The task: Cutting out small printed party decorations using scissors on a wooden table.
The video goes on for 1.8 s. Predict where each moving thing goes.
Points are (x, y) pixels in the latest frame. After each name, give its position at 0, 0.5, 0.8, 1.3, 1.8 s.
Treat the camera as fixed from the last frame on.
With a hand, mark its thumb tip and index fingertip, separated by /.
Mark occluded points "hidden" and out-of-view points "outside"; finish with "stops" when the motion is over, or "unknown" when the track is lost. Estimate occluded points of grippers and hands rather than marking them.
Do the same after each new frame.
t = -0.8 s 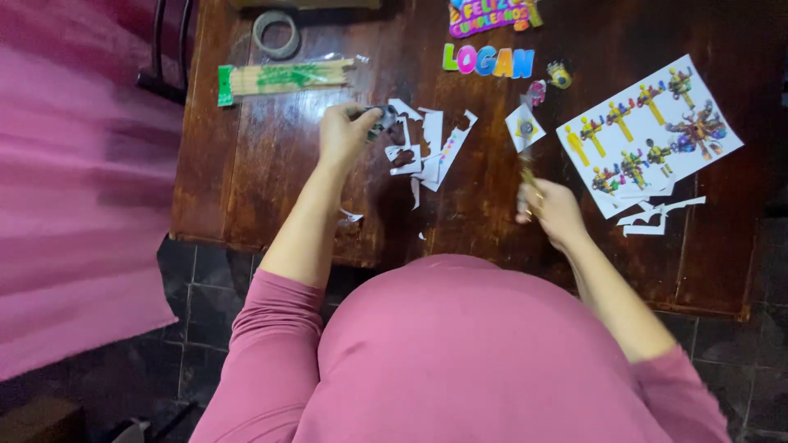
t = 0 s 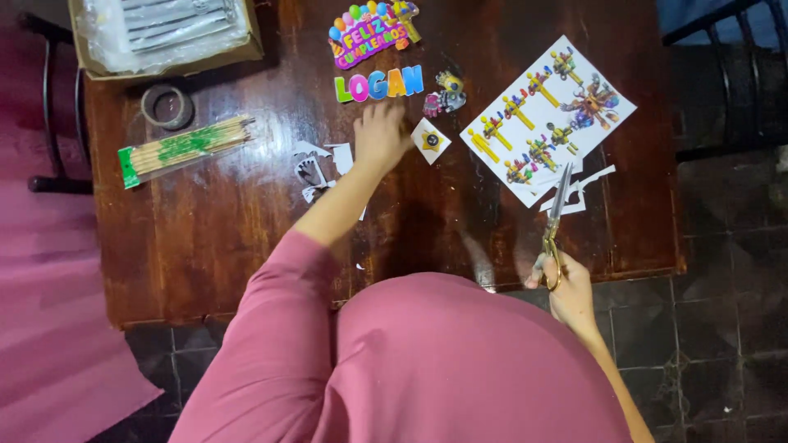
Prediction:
gold-handled scissors: (553, 224) (459, 169) (402, 125) (407, 131) (419, 141)
pile of white paper scraps: (324, 171) (324, 171) (324, 171) (312, 191) (278, 212)
left hand: (413, 141)/(401, 107) (285, 249)/(263, 227) (300, 298)/(251, 284) (371, 235)/(360, 193) (360, 210)/(329, 173)
right hand: (546, 256)/(536, 264) (458, 204)/(468, 207) (403, 162)/(425, 133) (415, 161)/(435, 139) (422, 176)/(443, 158)

